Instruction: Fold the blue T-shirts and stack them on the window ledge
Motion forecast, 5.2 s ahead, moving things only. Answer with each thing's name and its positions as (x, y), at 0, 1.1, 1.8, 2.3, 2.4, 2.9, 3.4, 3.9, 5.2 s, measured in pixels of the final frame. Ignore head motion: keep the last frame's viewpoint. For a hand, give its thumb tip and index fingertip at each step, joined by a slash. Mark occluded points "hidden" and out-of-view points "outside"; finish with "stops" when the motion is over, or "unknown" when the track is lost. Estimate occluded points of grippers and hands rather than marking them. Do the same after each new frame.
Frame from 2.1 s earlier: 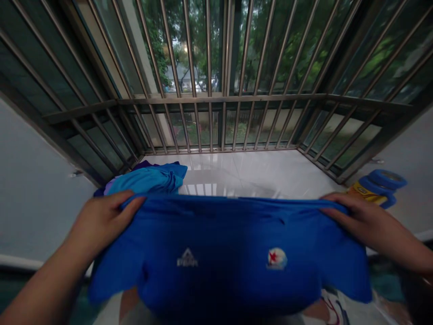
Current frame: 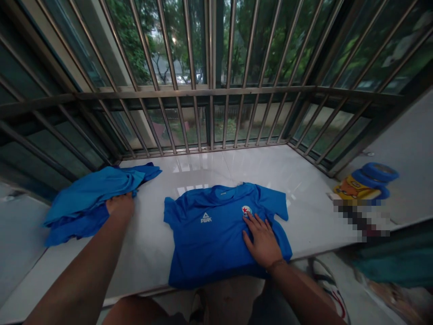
royal blue T-shirt with white logo: (227, 235) (215, 263) (220, 270) (223, 271) (223, 271) (226, 272) (222, 233) (221, 240) (222, 243)
pile of light blue and blue shirts: (96, 200) (106, 203) stops
left hand: (131, 197)/(131, 194) (176, 232)/(171, 221) (170, 258)/(172, 256) unknown
right hand: (245, 232)/(243, 218) (241, 221)/(240, 213) (263, 253)/(264, 252) unknown

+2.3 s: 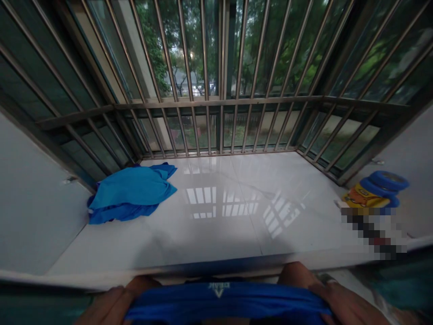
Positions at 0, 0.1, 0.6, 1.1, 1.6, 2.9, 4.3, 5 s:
royal blue T-shirt with white logo: (223, 254) (224, 254) (226, 254) (225, 228) (224, 235) (225, 238) (228, 234) (228, 233)

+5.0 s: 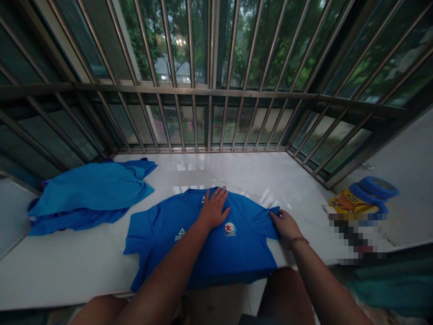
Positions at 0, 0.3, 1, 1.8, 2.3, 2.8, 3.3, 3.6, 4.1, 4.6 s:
royal blue T-shirt with white logo: (210, 241) (211, 240) (208, 243) (207, 243) (205, 243) (198, 238) stops
left hand: (229, 208)/(228, 193) (229, 207)/(226, 195) (226, 204)/(228, 193) (229, 214)/(227, 216) (233, 210)/(227, 212) (242, 197)/(240, 195) (250, 216)/(249, 213) (245, 213)/(245, 214) (249, 216)/(247, 217) (251, 255)/(249, 249)
right hand: (270, 211)/(271, 213) (271, 211)/(273, 213) (236, 255)/(230, 245) (264, 240)/(261, 237) (265, 239)/(260, 234) (265, 239)/(261, 236) (266, 241)/(260, 234) (262, 244)/(256, 240) (260, 253)/(254, 247) (270, 239)/(266, 238)

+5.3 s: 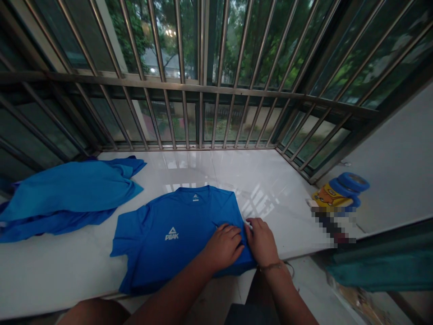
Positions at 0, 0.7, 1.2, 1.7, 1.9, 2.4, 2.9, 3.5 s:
royal blue T-shirt with white logo: (191, 237) (192, 239) (192, 244) (196, 243) (200, 240) (196, 241) (190, 244) (196, 239)
left hand: (243, 247)/(243, 241) (130, 234)/(115, 238) (159, 267)/(165, 245) (138, 274)/(136, 263) (149, 263)/(148, 250) (141, 255)/(147, 246) (124, 256)/(135, 248) (123, 260)/(133, 255)
right hand: (248, 224)/(247, 222) (250, 223)/(251, 223) (212, 239)/(214, 233) (169, 228)/(171, 220) (161, 214)/(165, 206) (157, 197)/(157, 195) (160, 209)/(157, 206) (151, 201)/(154, 201)

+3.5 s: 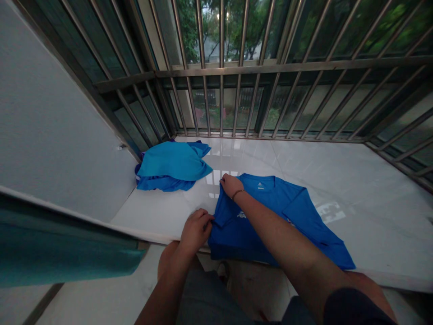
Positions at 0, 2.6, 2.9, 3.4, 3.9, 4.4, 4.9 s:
left hand: (208, 222)/(214, 221) (202, 236)/(201, 231) (206, 224)/(210, 218) (219, 238)/(222, 220) (218, 191)/(222, 186) (219, 183)/(219, 180) (214, 223)/(215, 216)
right hand: (221, 181)/(222, 182) (262, 225)/(261, 213) (263, 225)/(261, 213) (263, 225)/(261, 213) (263, 225)/(261, 213) (263, 225)/(260, 213) (247, 208)/(246, 203)

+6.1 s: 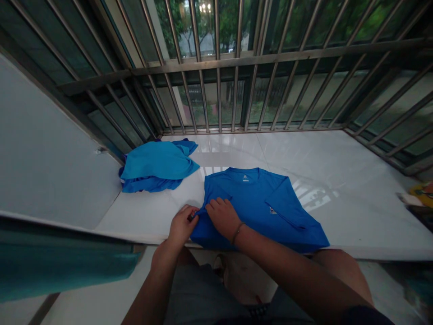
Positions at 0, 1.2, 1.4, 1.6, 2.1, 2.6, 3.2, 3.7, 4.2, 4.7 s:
royal blue T-shirt with white logo: (252, 211) (255, 212) (254, 212) (250, 214) (247, 214) (252, 214) (250, 222) stops
left hand: (196, 215)/(200, 212) (201, 217)/(200, 224) (204, 218)/(202, 221) (203, 210)/(202, 211) (226, 177)/(224, 171) (222, 190)/(226, 190) (215, 192)/(215, 188) (212, 188)/(207, 189) (209, 193)/(205, 191) (212, 197)/(211, 191)
right hand: (209, 211)/(209, 212) (207, 175)/(211, 175) (204, 177)/(209, 175) (225, 168)/(227, 168) (284, 181)/(283, 178) (297, 186)/(293, 187) (293, 199)/(290, 197) (291, 194)/(292, 193) (294, 191)/(293, 191) (292, 196)/(287, 193)

